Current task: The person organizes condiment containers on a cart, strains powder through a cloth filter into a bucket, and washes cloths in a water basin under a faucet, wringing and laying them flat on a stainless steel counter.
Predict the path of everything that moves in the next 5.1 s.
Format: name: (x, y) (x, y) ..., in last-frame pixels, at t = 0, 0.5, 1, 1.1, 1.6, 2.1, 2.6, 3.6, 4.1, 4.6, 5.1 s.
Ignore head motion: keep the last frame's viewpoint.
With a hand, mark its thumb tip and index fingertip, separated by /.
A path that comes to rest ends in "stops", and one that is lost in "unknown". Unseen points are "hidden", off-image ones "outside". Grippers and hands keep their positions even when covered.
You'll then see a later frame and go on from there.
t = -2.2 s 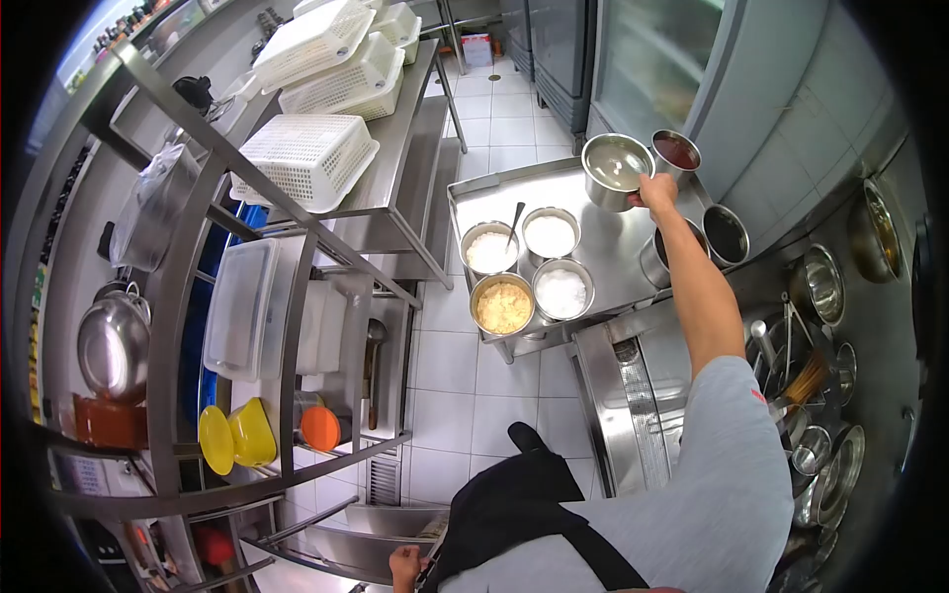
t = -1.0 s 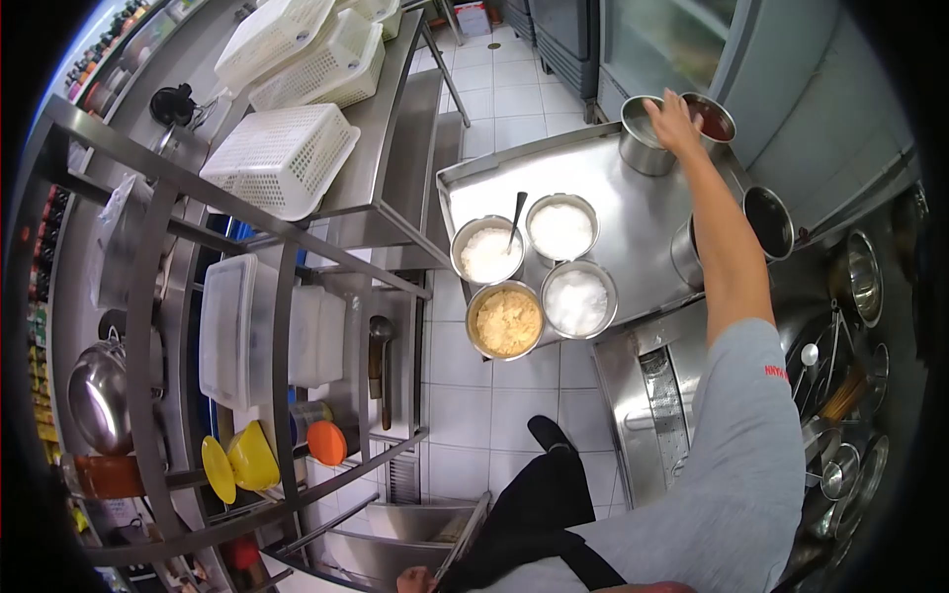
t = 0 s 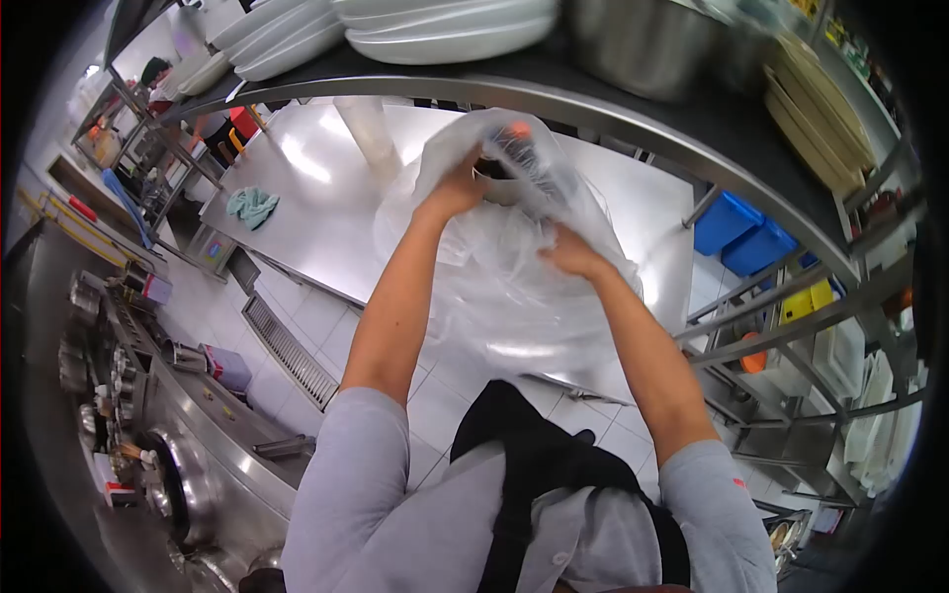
steel pot holding sauce bottles: (504, 166) (504, 166) (501, 180) (506, 185) (521, 237) (772, 441) (823, 553) (797, 542) (814, 538) stops
steel pot of brown sauce with ladle: hidden hidden hidden hidden hidden hidden hidden hidden (637, 215) (559, 192) (537, 218)
large clear plastic bag: (512, 259) (471, 240) (458, 242) (464, 245) (495, 286) (554, 248) (554, 248) (554, 248) (554, 248) (500, 245) (519, 277)
left hand: (490, 174)/(481, 151) (441, 103)/(443, 97) (421, 135)/(437, 129) (430, 157)/(446, 147) (513, 139)/(510, 120) (610, 273)/(609, 259) (739, 455)/(744, 443) (705, 452)/(704, 434) (619, 379)/(619, 381) (546, 122)/(548, 119) (546, 142)/(539, 132)
right hand: (539, 248)/(547, 221) (492, 210)/(505, 185) (513, 166)/(520, 172) (515, 172)/(521, 176) (554, 252)/(554, 261) (770, 484)/(761, 487) (812, 573)/(808, 573) (790, 558)/(784, 560) (717, 434)/(705, 421) (554, 206)/(551, 221) (560, 227)/(557, 239)

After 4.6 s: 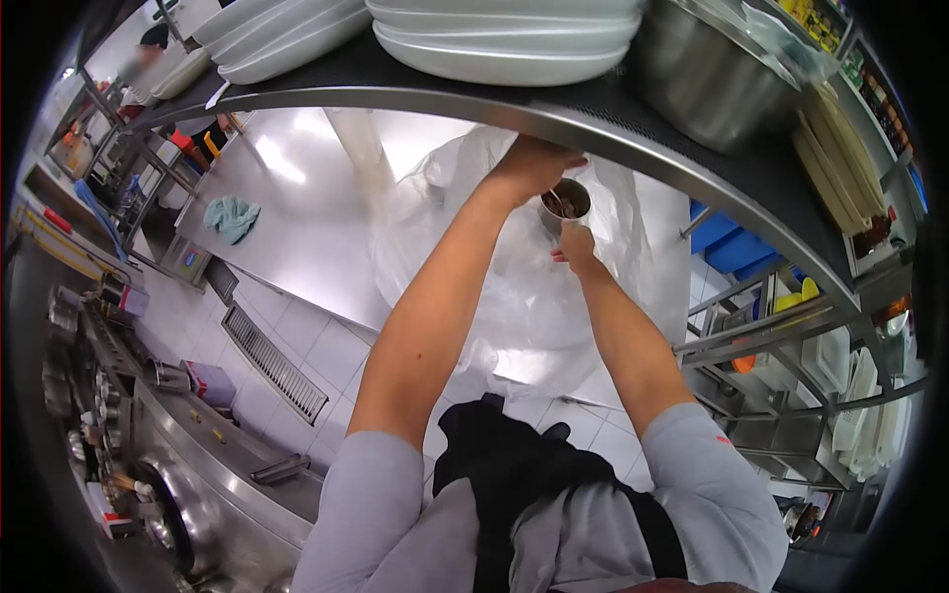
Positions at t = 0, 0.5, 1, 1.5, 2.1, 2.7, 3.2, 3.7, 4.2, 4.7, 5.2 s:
steel pot of brown sauce with ladle: (565, 206) (551, 239) (816, 500) (775, 583) hidden hidden hidden hidden hidden hidden hidden
small steel cup of white powder: hidden hidden hidden hidden hidden (444, 201) (462, 224) (422, 281) (347, 270) stops
large clear plastic bag: (512, 267) (529, 297) (530, 261) (587, 273) (561, 305) (506, 261) (509, 272) (550, 278) (536, 310) (451, 392) (313, 423)
left hand: (583, 149)/(580, 143) (573, 165)/(562, 153) (571, 185)/(571, 158) (624, 220)/(604, 198) (573, 278)/(573, 264) (442, 317)/(445, 276) (415, 229)/(404, 190) (513, 294)/(508, 262) (508, 358)/(509, 338) (424, 403)/(432, 395) (291, 463)/(269, 462)
right hand: (561, 221)/(556, 236) (577, 250)/(572, 261) (809, 516)/(801, 520) (760, 592)/(756, 591) (808, 525)/(806, 509) (461, 190)/(466, 190) (483, 207)/(485, 211) (455, 271)/(466, 280) (446, 260)/(454, 218) (442, 433)/(429, 395) (304, 450)/(266, 418)

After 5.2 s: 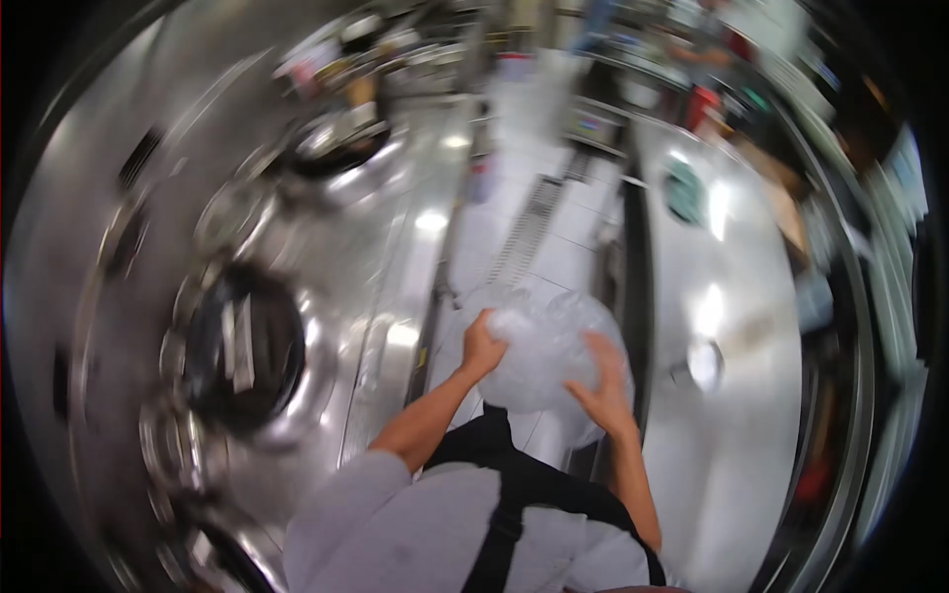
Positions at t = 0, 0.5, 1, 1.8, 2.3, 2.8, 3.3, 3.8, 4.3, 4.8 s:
large clear plastic bag: (552, 353) (532, 252) (547, 198) (578, 172) (562, 170) (508, 117) (513, 68) (535, 47) (532, 18) (523, 1)
left hand: (510, 340)/(502, 312) (541, 258)/(544, 249) (291, 177)/(288, 178) (193, 139)/(185, 150) (248, 138)/(242, 142) (465, 100)/(457, 92) (502, 77)/(494, 78) (541, 50)/(544, 51) (534, 20)/(525, 17) (520, 1)/(516, 1)
right hand: (566, 383)/(591, 335) (529, 253)/(531, 238) (548, 190)/(546, 182) (574, 178)/(583, 175) (559, 163)/(565, 154) (512, 118)/(517, 113) (530, 76)/(522, 74) (531, 46)/(529, 35) (534, 16)/(534, 14) outside

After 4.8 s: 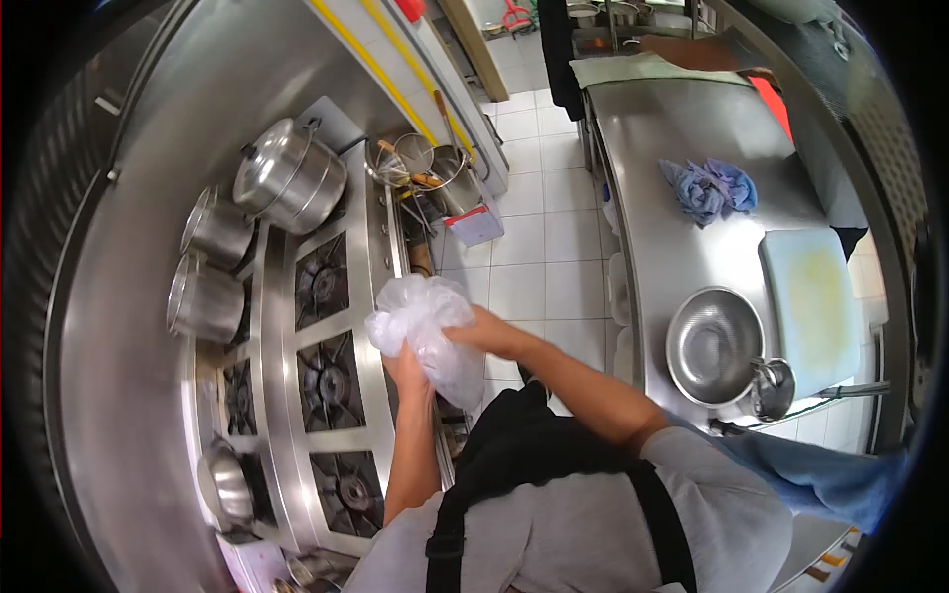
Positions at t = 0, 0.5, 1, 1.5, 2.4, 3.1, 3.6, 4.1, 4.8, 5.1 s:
large clear plastic bag: (427, 335) (456, 203) (479, 134) (533, 110) (570, 100) hidden hidden hidden hidden hidden
left hand: (415, 330)/(401, 313) (445, 194)/(437, 190) (472, 127)/(464, 125) (527, 104)/(519, 106) (572, 101)/(569, 99) (539, 240)/(551, 243) (547, 416)/(557, 426) (615, 536)/(621, 535) outside unknown
right hand: (441, 336)/(430, 310) (569, 163)/(571, 163) (674, 57)/(674, 38) (659, 79)/(663, 69) (629, 120)/(644, 115) (558, 188)/(573, 192) (517, 430)/(512, 430) (498, 528)/(500, 526) outside outside

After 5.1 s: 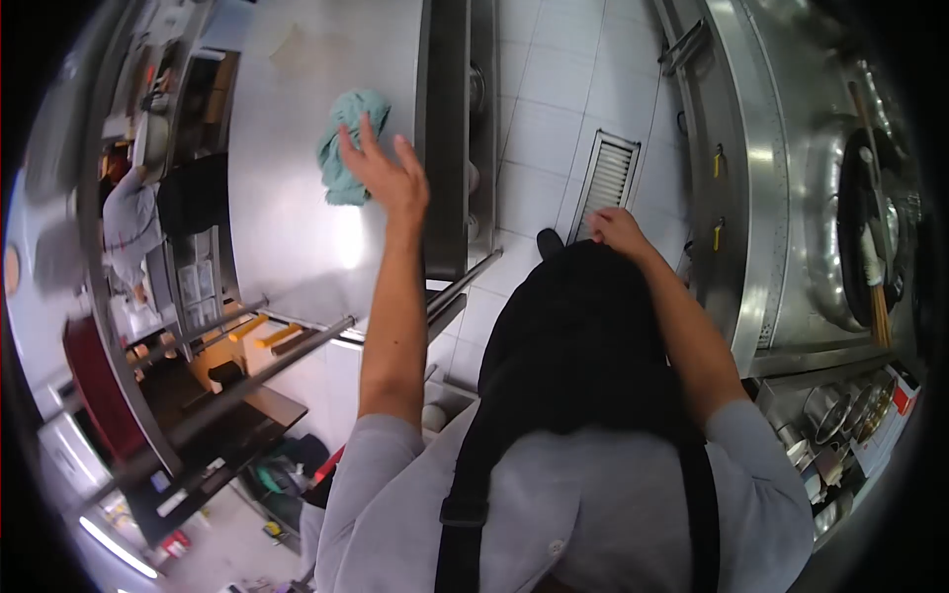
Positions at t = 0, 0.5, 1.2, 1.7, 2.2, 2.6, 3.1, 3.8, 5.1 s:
green cloth: (351, 145) (351, 145) (351, 145) (351, 145) (369, 96) outside outside hidden hidden
plastic jar with red handle: hidden (468, 168) (468, 170) (539, 148) (588, 40) outside hidden hidden hidden
red round lid: hidden hidden hidden (523, 125) outside hidden hidden hidden hidden
left hand: (402, 140)/(370, 121) (416, 126)/(381, 111) (417, 126)/(379, 119) (415, 127)/(388, 107) (363, 100)/(346, 100) outside outside unknown
right hand: (590, 217)/(591, 228) (472, 180)/(474, 183) (459, 184)/(454, 188) (506, 152)/(517, 152) (579, 6)/(594, 15) unknown

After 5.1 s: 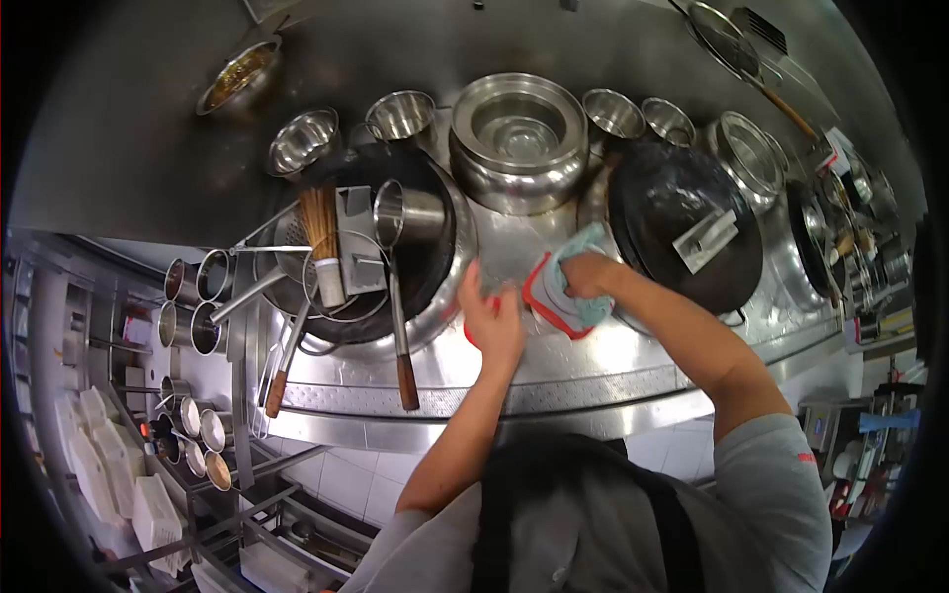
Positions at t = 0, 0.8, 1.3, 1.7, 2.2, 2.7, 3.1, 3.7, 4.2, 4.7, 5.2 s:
green cloth: (581, 277) (589, 298) (570, 292) (554, 287) (576, 266) (586, 249) (603, 241) (605, 256) (584, 246) (607, 244) (588, 245)
plastic jar with red handle: (560, 301) (560, 301) (560, 301) (573, 298) (580, 309) (591, 322) stops
steel swivel faucet: hidden outside (561, 57) (561, 57) (561, 57) (561, 57) (561, 57) hidden hidden hidden hidden
left hand: (504, 283)/(472, 264) outside (564, 112)/(556, 93) (560, 298)/(554, 266) (587, 290)/(564, 233) (585, 243)/(583, 206) (608, 279)/(597, 227) (631, 282)/(603, 227) (616, 241)/(586, 229) (642, 247)/(619, 227) (619, 241)/(591, 225)
right hand: (568, 296)/(573, 285) (555, 299)/(553, 296) (568, 285)/(566, 280) (573, 296)/(567, 284) (581, 271)/(589, 255) (594, 275)/(592, 214) (614, 226)/(614, 210) (616, 222)/(596, 227) (603, 219)/(589, 219) (629, 223)/(595, 224) (607, 221)/(586, 222)

